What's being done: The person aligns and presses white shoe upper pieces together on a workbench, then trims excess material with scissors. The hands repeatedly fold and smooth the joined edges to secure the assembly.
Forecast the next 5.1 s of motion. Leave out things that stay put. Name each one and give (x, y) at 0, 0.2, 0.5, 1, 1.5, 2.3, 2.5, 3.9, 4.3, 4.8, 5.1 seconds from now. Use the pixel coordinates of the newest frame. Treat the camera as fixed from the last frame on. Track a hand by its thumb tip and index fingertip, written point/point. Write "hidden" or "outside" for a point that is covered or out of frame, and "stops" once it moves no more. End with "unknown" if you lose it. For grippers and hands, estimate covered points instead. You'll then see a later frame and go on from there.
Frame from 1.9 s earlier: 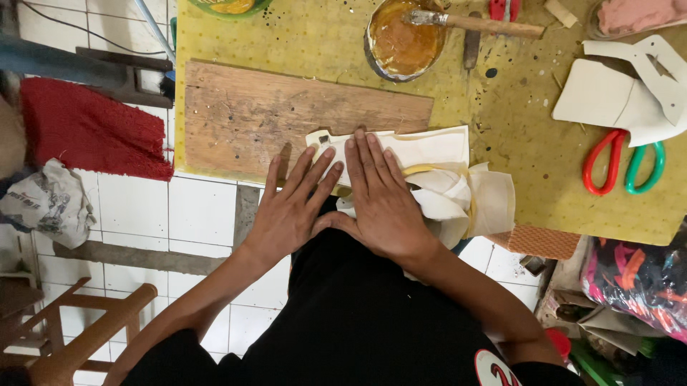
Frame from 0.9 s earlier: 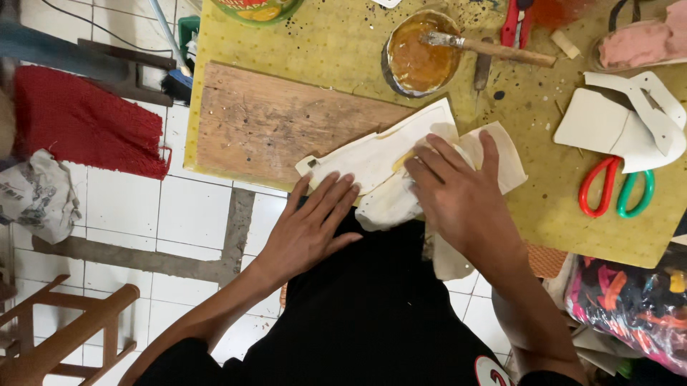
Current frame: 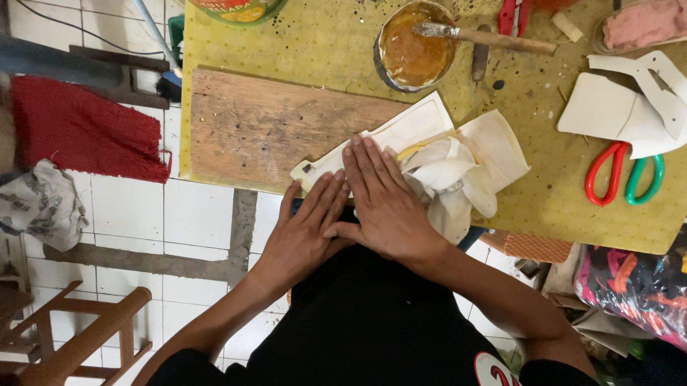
white shoe upper assembly: (424, 166) (424, 169) (425, 167) (428, 170) (435, 169) (434, 169) (435, 169) (439, 172) (440, 167) (440, 167) (438, 174)
left hand: (356, 248)/(349, 193) (356, 243)/(349, 192) (352, 246)/(350, 191) (335, 220)/(348, 195) (396, 255)/(411, 174) (387, 250)/(408, 164) (386, 250)/(409, 160) (385, 244)/(422, 171) (386, 227)/(426, 154) (394, 206)/(427, 131) (387, 243)/(427, 169)
right hand: (325, 244)/(344, 158) (324, 273)/(342, 186) (326, 256)/(354, 172) (333, 258)/(349, 193) (332, 262)/(352, 206) (333, 266)/(351, 207) (335, 266)/(353, 206) (336, 276)/(352, 203) (336, 273)/(352, 200) (337, 279)/(350, 197) (343, 288)/(351, 216)

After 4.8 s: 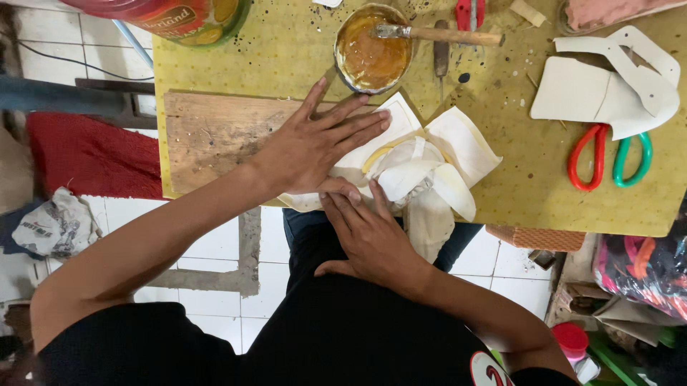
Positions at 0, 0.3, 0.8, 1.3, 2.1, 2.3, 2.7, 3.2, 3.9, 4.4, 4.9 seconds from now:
white shoe upper assembly: (406, 165) (404, 172) (404, 175) (404, 177) (404, 172) (405, 173) (404, 173) (404, 175) (413, 205) (423, 229) (426, 219)
left hand: (362, 208)/(389, 131) (358, 245)/(391, 168) (357, 233)/(392, 161) (357, 227)/(398, 166) (369, 206)/(400, 143) (371, 198)/(402, 137) (375, 191)/(392, 111) (380, 148)/(374, 72) (403, 204)/(414, 168) (428, 211)/(432, 168) (422, 206)/(440, 176)
right hand: (315, 283)/(321, 201) (321, 293)/(323, 220) (327, 293)/(323, 222) (328, 291)/(324, 220) (328, 290)/(324, 219) (327, 292)/(324, 218) (326, 292)/(324, 219) (331, 281)/(323, 224) (431, 195)/(427, 179) (444, 216)/(476, 149) (461, 183)/(468, 179)

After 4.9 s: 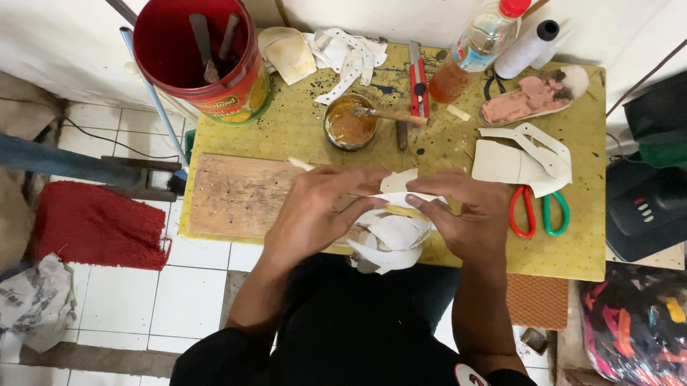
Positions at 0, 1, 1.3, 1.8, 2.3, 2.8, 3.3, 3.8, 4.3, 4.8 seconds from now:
white shoe upper assembly: (389, 220) (395, 205) (393, 200) (392, 213) (371, 198) (366, 196) (375, 198) (380, 204) (385, 220) (375, 209)
red and green handled scissors: (538, 204) (538, 204) (538, 204) (538, 204) (530, 206) (506, 230) (522, 246) (595, 265) (447, 222) (465, 303)
wide white shoe panel: (516, 166) (516, 166) (516, 166) (516, 166) (516, 166) (502, 181) (493, 188) (510, 196) stops
white eyelet strip: (527, 144) (527, 144) (527, 144) (527, 144) (527, 144) (509, 149) (508, 139) stops
left hand: (385, 209)/(393, 185) (336, 172)/(318, 162) (328, 158)/(318, 131) (390, 194)/(384, 186) (357, 174)/(349, 153) (331, 179)/(356, 181) (363, 175)/(359, 166) (370, 187)/(347, 134) (391, 217)/(378, 162) (384, 195)/(372, 136)
right hand: (411, 199)/(413, 192) (487, 172)/(489, 196) (473, 171)/(476, 198) (533, 172)/(524, 163) (542, 228)/(546, 209) (504, 254)/(529, 234) (520, 260)/(546, 222) (560, 281)/(600, 257) (399, 218)/(447, 212) (452, 338)/(433, 283)

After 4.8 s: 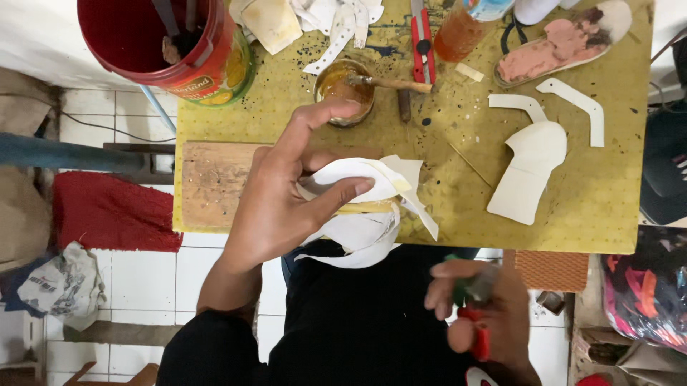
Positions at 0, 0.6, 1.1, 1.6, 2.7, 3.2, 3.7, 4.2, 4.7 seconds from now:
white shoe upper assembly: (363, 209) (375, 227) (377, 228) (377, 229) (372, 240) (374, 245) (376, 246) (377, 255) (379, 259)
red and green handled scissors: (474, 302) (443, 276) (445, 275) (447, 279) (447, 288) (446, 287) (449, 291) stops
left hand: (374, 191)/(354, 120) (411, 204)/(406, 123) (413, 204)/(407, 119) (411, 205)/(406, 120) (413, 218)/(416, 129) (416, 229)/(421, 140) (419, 233)/(427, 143) (418, 240)/(437, 154) (422, 241)/(444, 159)
right hand: (458, 346)/(438, 278) (445, 310)/(414, 280) (443, 311)/(419, 279) (444, 315)/(422, 284) (447, 325)/(425, 285) (443, 320)/(426, 282) (445, 324)/(430, 285) (442, 315)/(432, 290) (446, 317)/(444, 306)

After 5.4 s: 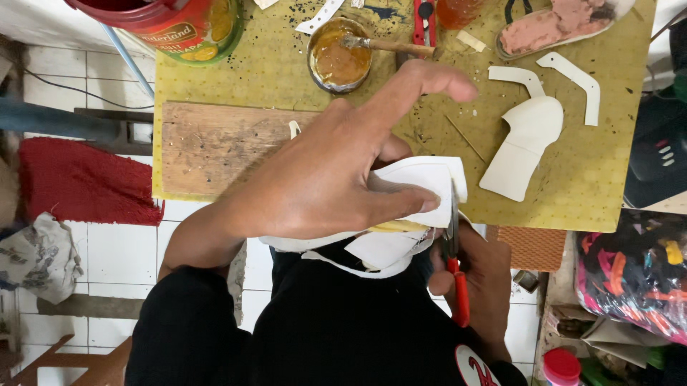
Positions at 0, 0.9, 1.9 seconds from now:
left hand: (429, 204)/(468, 108) (428, 213)/(483, 128) (427, 226)/(481, 137)

